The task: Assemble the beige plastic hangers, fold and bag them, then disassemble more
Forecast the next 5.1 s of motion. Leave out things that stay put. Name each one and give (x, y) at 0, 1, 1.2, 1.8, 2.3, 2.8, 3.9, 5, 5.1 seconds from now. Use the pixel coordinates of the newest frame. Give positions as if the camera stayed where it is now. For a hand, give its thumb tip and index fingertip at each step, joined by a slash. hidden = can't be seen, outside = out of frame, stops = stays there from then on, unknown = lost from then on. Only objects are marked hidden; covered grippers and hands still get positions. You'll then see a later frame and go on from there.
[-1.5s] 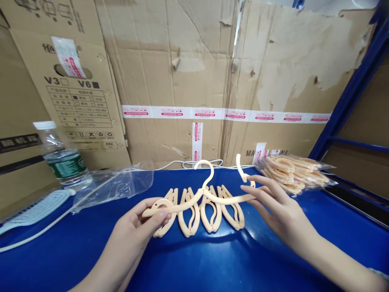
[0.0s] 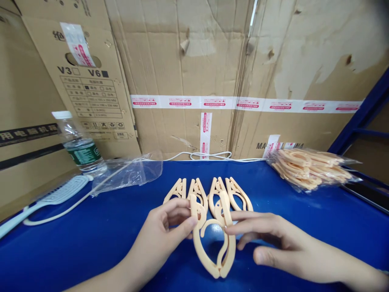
beige folding plastic hanger: (213, 235) (219, 226) (219, 218) (220, 225) (247, 199) (262, 196) (257, 190) (256, 188) (251, 185)
beige folding plastic hanger: (239, 197) (239, 197) (239, 197) (239, 197) (239, 197) (239, 197) (238, 195) (235, 186) (231, 182)
beige folding plastic hanger: (218, 193) (218, 193) (218, 193) (218, 193) (218, 193) (218, 193) (218, 193) (217, 189) (214, 185)
beige folding plastic hanger: (198, 195) (198, 195) (198, 195) (198, 195) (198, 195) (198, 195) (198, 199) (196, 187) (195, 180)
beige folding plastic hanger: (175, 194) (175, 194) (175, 194) (175, 194) (175, 194) (175, 194) (177, 197) (177, 187) (177, 182)
left hand: (203, 217)/(197, 212) (208, 247)/(216, 217) (206, 240)/(213, 211) (207, 254)/(217, 214) (200, 258)/(211, 218) (195, 245)/(209, 210) (203, 258)/(212, 221) (204, 231)/(204, 195) (203, 216)/(202, 187)
right hand: (254, 255)/(231, 231) (264, 281)/(230, 220) (262, 274)/(231, 217) (261, 275)/(231, 223) (257, 205)/(242, 187) (256, 195)/(251, 186) (240, 235)/(229, 197) (227, 235)/(215, 197) (222, 222)/(213, 191)

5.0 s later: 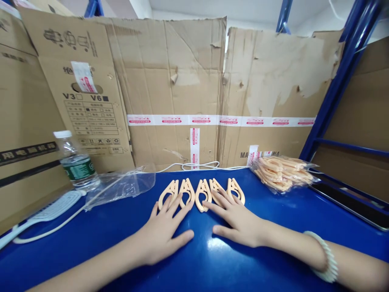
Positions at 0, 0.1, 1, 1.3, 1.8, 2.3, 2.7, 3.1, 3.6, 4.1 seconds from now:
beige folding plastic hanger: (235, 191) (231, 189) (223, 179) stops
beige folding plastic hanger: (218, 191) (215, 187) (210, 179) stops
beige folding plastic hanger: (203, 194) (201, 191) (197, 179) stops
beige folding plastic hanger: (186, 194) (185, 188) (184, 178) stops
beige folding plastic hanger: (168, 195) (169, 190) (170, 180) stops
left hand: (193, 233)/(193, 202) (192, 220)/(192, 194) (191, 251)/(182, 257) (188, 258)/(182, 261) (191, 262)/(185, 266) (196, 260)/(183, 272) (198, 261)/(183, 274) (194, 253)/(183, 266) (149, 192)/(153, 182) (138, 186)/(142, 186)
right hand: (212, 234)/(203, 203) (208, 224)/(201, 198) (198, 254)/(195, 260) (197, 266)/(192, 267) (200, 271)/(195, 276) (205, 269)/(205, 281) (208, 271)/(210, 276) (210, 274)/(209, 280) (197, 268)/(212, 272) (212, 212)/(217, 219)

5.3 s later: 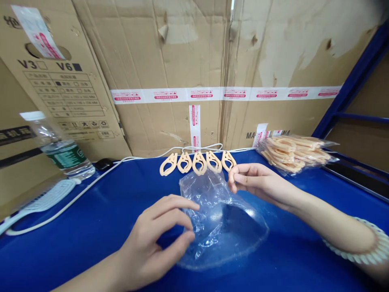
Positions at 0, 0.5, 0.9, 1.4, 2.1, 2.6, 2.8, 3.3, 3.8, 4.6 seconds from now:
beige folding plastic hanger: (229, 161) (229, 161) (229, 161) (229, 163) (253, 180) (241, 168) (227, 211) (223, 207) (224, 197) (214, 191)
clear plastic bag: (216, 216) (207, 218) (211, 215) (222, 218) (204, 209) (200, 206) (197, 206) (203, 215) (207, 215) (223, 229)
left hand: (188, 231)/(192, 233) (192, 232)/(208, 202) (185, 228)/(209, 207) (189, 226)/(209, 217) (192, 230)/(209, 216) (187, 232)/(209, 223) (186, 232)/(210, 223) (188, 246)/(217, 240) (187, 255)/(225, 258) (188, 234)/(206, 243)
right hand: (232, 177)/(232, 185) (234, 197)/(217, 185) (236, 203)/(229, 189) (245, 168)/(222, 161) (270, 185)/(248, 176) (255, 167)/(247, 170) (247, 205)/(233, 205) (237, 236)/(222, 231) (233, 228)/(236, 234) (256, 225)/(256, 223)

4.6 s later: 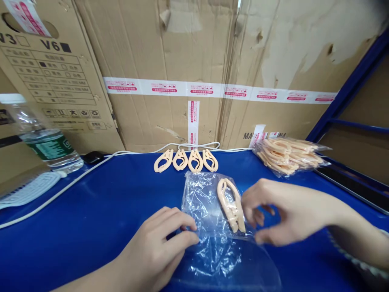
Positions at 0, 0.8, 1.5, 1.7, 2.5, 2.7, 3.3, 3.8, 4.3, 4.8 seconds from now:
beige folding plastic hanger: (210, 160) (214, 160) (235, 171) (237, 173) (205, 234) (193, 220) (183, 193) (185, 195) (183, 196) (178, 195)
clear plastic bag: (220, 231) (225, 233) (207, 218) (208, 219) (198, 220) (199, 220) (196, 216) (199, 216) (199, 216) (204, 220)
left hand: (181, 234)/(199, 244) (188, 257)/(213, 232) (185, 238)/(194, 206) (177, 228)/(184, 225) (172, 218)/(177, 228) (174, 220)/(180, 229) (177, 228)/(185, 242) (178, 228)/(187, 244) (174, 228)/(188, 244) (169, 229)/(181, 247)
right hand: (251, 226)/(252, 225) (225, 169)/(210, 169) (247, 173)/(228, 165) (249, 176)/(236, 170) (232, 265)/(209, 271) (215, 257)/(195, 257) (205, 250)/(181, 223) (199, 254)/(186, 234) (198, 255)/(183, 229) (227, 187)/(213, 192)

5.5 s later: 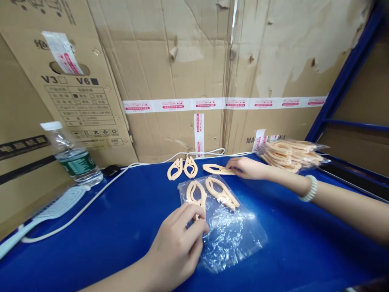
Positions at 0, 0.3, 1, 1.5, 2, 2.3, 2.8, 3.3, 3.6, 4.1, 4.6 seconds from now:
beige folding plastic hanger: (219, 170) (222, 170) (249, 182) (224, 204) (214, 188) (214, 192) (216, 195) stops
beige folding plastic hanger: (190, 167) (190, 167) (190, 167) (190, 167) (190, 167) (190, 167) (190, 167) (190, 168) (196, 169) (228, 166) (218, 228)
clear plastic bag: (222, 222) (223, 221) (219, 222) (211, 218) (208, 218) (208, 216) (214, 214) (216, 218) (215, 215) (218, 219) (213, 217)
left hand: (197, 230)/(208, 238) (200, 226)/(212, 230) (198, 224)/(213, 227) (197, 221)/(213, 224) (195, 227)/(214, 232) (193, 228)/(213, 232) (192, 226)/(210, 230) (194, 231)/(203, 217) (186, 228)/(189, 227) (193, 219)/(192, 226) (194, 216)/(192, 224)
right hand: (233, 172)/(225, 173) (229, 180)/(223, 171) (277, 183)/(271, 181) (241, 226)/(236, 232) (228, 202)/(227, 202) (235, 198)/(226, 210) (254, 221)/(263, 225) (198, 168)/(188, 166) (200, 169)/(197, 164) (243, 164)/(239, 164) (242, 280)/(241, 283)

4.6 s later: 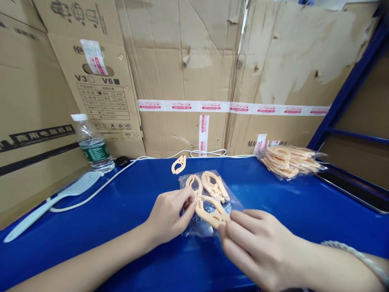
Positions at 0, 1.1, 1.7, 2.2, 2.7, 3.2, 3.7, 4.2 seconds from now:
beige folding plastic hanger: (213, 213) (194, 189) stops
beige folding plastic hanger: (179, 165) (179, 165) (192, 166) (227, 220) (215, 193) (215, 185) (213, 178) (214, 179)
clear plastic bag: (210, 204) (214, 208) (214, 207) (211, 206) (208, 202) (210, 200) (209, 193) (211, 190)
left hand: (194, 201)/(192, 208) (191, 201)/(190, 209) (192, 202)/(192, 208) (192, 199)/(191, 205) (192, 195)/(190, 202) (192, 199)/(192, 203) (197, 225)/(198, 214) (197, 211)/(193, 220)
right hand: (228, 246)/(228, 252) (183, 163)/(177, 161) (202, 160)/(198, 161) (255, 245)/(245, 256) (215, 222)/(214, 221) (230, 201)/(223, 200) (219, 194)/(220, 192) (258, 196)/(240, 198)

